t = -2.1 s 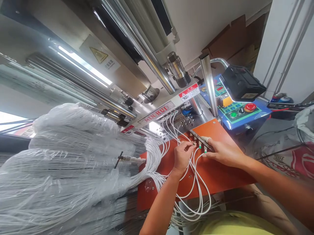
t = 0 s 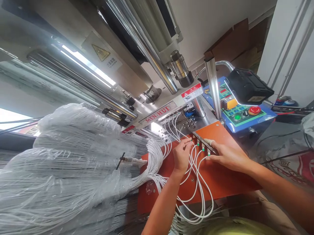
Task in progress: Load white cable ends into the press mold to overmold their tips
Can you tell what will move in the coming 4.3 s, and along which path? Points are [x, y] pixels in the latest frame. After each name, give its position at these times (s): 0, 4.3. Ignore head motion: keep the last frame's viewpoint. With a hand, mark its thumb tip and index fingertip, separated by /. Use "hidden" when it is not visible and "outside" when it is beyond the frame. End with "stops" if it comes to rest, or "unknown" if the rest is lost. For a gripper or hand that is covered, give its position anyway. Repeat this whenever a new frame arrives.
long metal fixture bar: [205, 143] [206, 156]
bunch of white cables with molded tips: [172, 130] [152, 140]
left hand: [191, 143]/[191, 139] [173, 129]/[179, 134]
right hand: [207, 157]/[204, 148] [176, 118]/[180, 115]

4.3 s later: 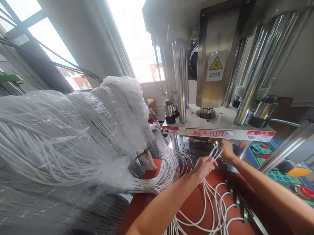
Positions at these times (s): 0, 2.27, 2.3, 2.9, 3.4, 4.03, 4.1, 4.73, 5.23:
long metal fixture bar: hidden [240, 180] [240, 180] [252, 190] stops
bunch of white cables with molded tips: [212, 155] [212, 202] [212, 211] outside outside outside outside outside outside
left hand: [214, 154]/[214, 163] [227, 201]/[230, 200] [231, 214]/[232, 215] outside outside outside outside outside outside

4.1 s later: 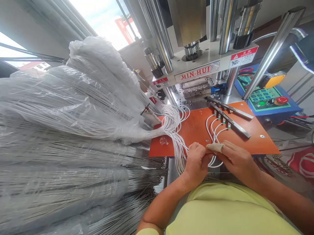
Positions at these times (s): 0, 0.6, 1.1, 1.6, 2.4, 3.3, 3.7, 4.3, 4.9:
bunch of white cables with molded tips: [208, 153] [205, 154] [180, 151] [178, 147] stops
single white cable with green connector: hidden hidden [217, 174] [198, 148] [200, 151] [207, 153] [232, 205] [211, 155] [209, 153]
left hand: [211, 154]/[212, 158] [207, 154]/[210, 158] [209, 172]/[218, 172] [200, 151]/[201, 147] [203, 151]/[201, 142] [204, 155]/[207, 155] [222, 185]/[223, 197] [208, 160]/[210, 160] [209, 159]/[210, 161]
right hand: [218, 153]/[207, 147] [213, 152]/[205, 144] [249, 142]/[245, 133] [245, 156]/[242, 146] [206, 148]/[204, 138] [210, 152]/[208, 136] [221, 142]/[220, 126] [218, 164]/[216, 154] [213, 156]/[213, 145]

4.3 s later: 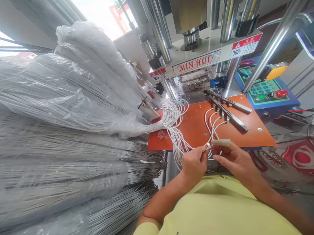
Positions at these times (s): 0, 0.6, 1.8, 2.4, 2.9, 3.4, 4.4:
black and yellow cutting pliers: hidden hidden hidden hidden [234, 143] [205, 150] [204, 145]
single white cable with green connector: [209, 147] [207, 145] [201, 117] [195, 119] [206, 137] [192, 144] [193, 138]
left hand: [206, 152]/[208, 152] [206, 151]/[208, 154] [205, 118]/[202, 121] [198, 118]/[197, 121] [208, 140]/[206, 140] [196, 146]/[195, 145] [196, 141]/[195, 140]
right hand: [215, 156]/[214, 146] [211, 148]/[211, 137] unknown

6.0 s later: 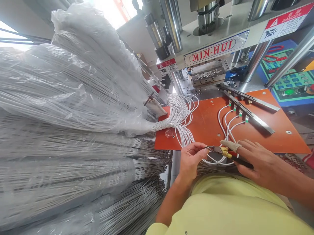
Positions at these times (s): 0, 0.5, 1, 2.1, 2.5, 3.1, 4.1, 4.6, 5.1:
black and yellow cutting pliers: [230, 155] [230, 156] [232, 163] hidden hidden [240, 139] hidden hidden hidden
single white cable with green connector: [208, 148] [208, 149] [208, 157] [181, 148] [193, 139] [220, 150] [201, 120] [207, 122] [198, 108]
left hand: [209, 150]/[208, 149] [209, 151]/[207, 152] [210, 161]/[206, 159] [188, 149]/[186, 149] [194, 141]/[192, 138] [217, 153]/[216, 152] [206, 122]/[205, 126] [207, 122]/[208, 116] [229, 103]/[239, 95]
right hand: [235, 161]/[223, 141] [234, 163]/[218, 149] [242, 175]/[243, 182] unknown

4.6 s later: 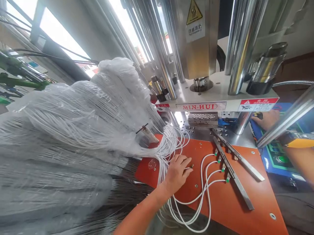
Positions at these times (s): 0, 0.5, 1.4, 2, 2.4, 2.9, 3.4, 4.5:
long metal fixture bar: [232, 171] [233, 175] [211, 133] [202, 115] [201, 116] [198, 117] [207, 115] [203, 116]
set of four white cables with green connectors: [206, 183] [206, 183] [204, 159] [200, 132] [201, 134] [198, 133] [200, 134] [200, 136]
single white cable with green connector: [190, 167] [186, 149] stops
left hand: [190, 168]/[192, 161] [215, 155]/[226, 149] [199, 136]/[202, 129] [193, 116]/[191, 111] [191, 113]/[194, 113] [190, 119]/[194, 117] [196, 122]/[201, 117] unknown

